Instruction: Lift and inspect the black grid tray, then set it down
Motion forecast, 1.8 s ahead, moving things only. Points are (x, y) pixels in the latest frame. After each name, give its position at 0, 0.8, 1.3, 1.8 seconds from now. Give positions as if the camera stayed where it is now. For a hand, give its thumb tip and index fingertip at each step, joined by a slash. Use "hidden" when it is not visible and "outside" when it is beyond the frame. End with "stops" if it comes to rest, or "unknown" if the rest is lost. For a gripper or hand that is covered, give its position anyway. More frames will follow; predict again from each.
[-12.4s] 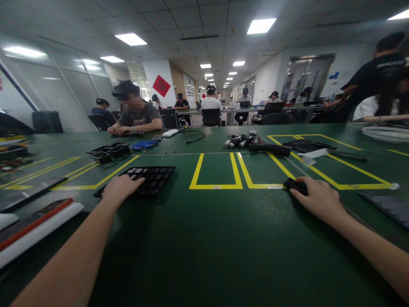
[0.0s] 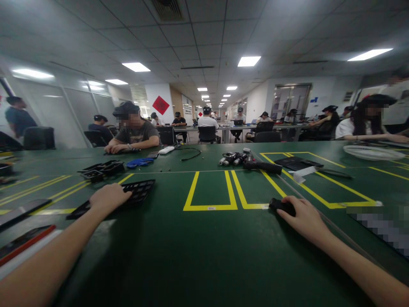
black grid tray: (116, 197) (120, 199) (121, 199) (149, 184)
left hand: (138, 187)/(132, 193) (196, 209)/(195, 212) (129, 180)/(122, 187) (148, 188)/(139, 197)

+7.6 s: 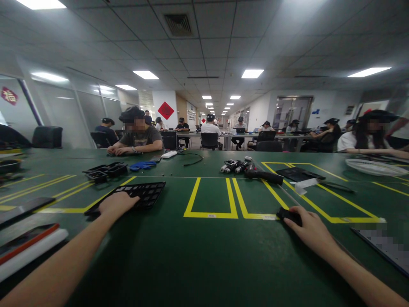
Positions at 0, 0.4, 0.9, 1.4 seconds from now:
left hand: (140, 196)/(130, 202) (168, 208)/(180, 202) (189, 231)/(187, 233) (141, 189)/(129, 195)

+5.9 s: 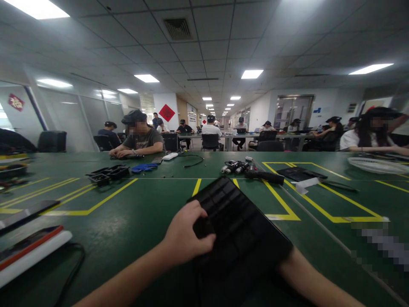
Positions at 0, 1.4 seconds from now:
black grid tray: (235, 239) (135, 198)
left hand: (208, 235)/(204, 222) (209, 224)/(206, 224)
right hand: (262, 237)/(259, 227) (281, 221)/(281, 217)

